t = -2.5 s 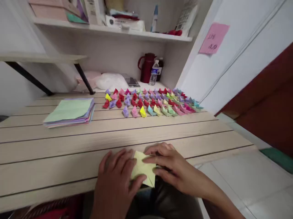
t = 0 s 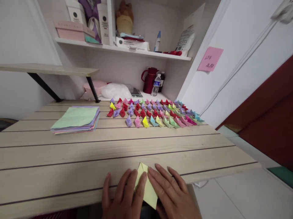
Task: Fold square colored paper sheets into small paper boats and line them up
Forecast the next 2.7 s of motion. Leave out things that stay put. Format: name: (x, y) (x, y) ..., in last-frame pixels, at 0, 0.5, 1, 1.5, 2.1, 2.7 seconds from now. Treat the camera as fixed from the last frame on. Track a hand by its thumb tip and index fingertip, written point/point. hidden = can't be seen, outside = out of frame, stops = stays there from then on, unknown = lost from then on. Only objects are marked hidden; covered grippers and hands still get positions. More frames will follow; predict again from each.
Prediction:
pale yellow folded paper: (147, 186) (149, 192) (151, 187) (152, 182) (151, 177) (151, 173)

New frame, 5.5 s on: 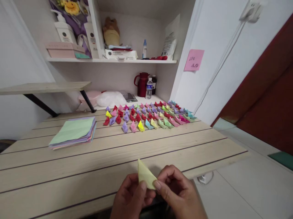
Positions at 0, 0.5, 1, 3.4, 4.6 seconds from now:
pale yellow folded paper: (146, 175) (149, 190) (157, 193) (146, 180) (151, 179)
right hand: (154, 181)/(159, 186) (162, 179)/(150, 167) (155, 174)/(150, 182) (156, 176)/(152, 177) (160, 196)/(153, 171)

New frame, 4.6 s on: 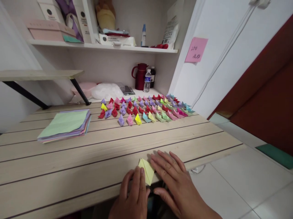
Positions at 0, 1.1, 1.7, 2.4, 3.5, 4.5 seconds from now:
pale yellow folded paper: (146, 171) (147, 177) (147, 175) (148, 175) (148, 172) (147, 171)
left hand: (142, 186)/(144, 172) (139, 191)/(143, 176) (140, 183)/(144, 176) (139, 183)/(144, 174) (139, 172)/(145, 171) (136, 166)/(138, 168)
right hand: (155, 187)/(149, 163) (160, 179)/(147, 171) (155, 181)/(149, 175) (154, 181)/(149, 173) (152, 170)/(152, 172) (151, 162)/(154, 166)

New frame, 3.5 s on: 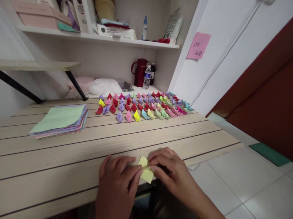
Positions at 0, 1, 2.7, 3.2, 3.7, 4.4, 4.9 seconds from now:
pale yellow folded paper: (146, 170) (145, 169) (141, 162) (162, 191) (150, 186) (142, 165) (142, 159)
left hand: (137, 170)/(143, 169) (133, 163)/(136, 165) (129, 181)/(140, 163) unknown
right hand: (150, 168)/(150, 170) (149, 160)/(152, 164) (151, 180)/(140, 165) (160, 182)/(163, 182) (162, 176)/(155, 169) (153, 183)/(141, 176) (149, 177)/(139, 166)

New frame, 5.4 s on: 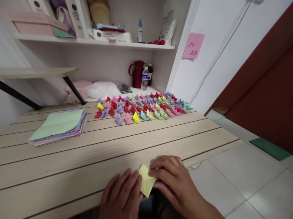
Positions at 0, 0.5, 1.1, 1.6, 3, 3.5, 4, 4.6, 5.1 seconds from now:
pale yellow folded paper: (146, 181) (144, 171) (142, 173) (141, 174) (147, 185) (135, 136) (125, 131) (125, 130) (123, 131)
left hand: (136, 192)/(142, 179) (137, 180)/(140, 180) (136, 175)/(137, 179) (128, 187)/(135, 170) (124, 199)/(135, 185) (125, 126)/(125, 130) (118, 128)/(121, 132) (120, 127)/(121, 130) (124, 128)/(125, 131)
right hand: (154, 181)/(149, 176) (153, 170)/(151, 174) (147, 165)/(152, 172) (147, 167)/(152, 171) (158, 185)/(149, 187) (135, 134)/(141, 136) (122, 129)/(128, 132) (124, 125)/(130, 129) (131, 119)/(127, 124)

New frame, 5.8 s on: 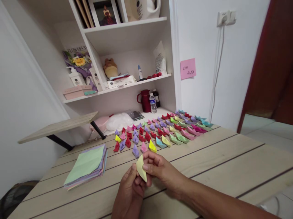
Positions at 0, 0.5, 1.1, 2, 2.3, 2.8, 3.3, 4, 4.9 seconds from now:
pale yellow folded paper: (141, 168) (145, 171) (164, 216) outside outside outside outside (175, 216) (147, 165)
left hand: (139, 163)/(143, 173) (141, 165)/(146, 166) (134, 200)/(124, 185) outside outside outside outside (159, 202)/(166, 203) (148, 164)/(149, 166)
right hand: (142, 166)/(141, 165) (142, 171)/(144, 165) (168, 205)/(165, 209) outside outside outside outside (192, 214)/(174, 212) (144, 166)/(152, 166)

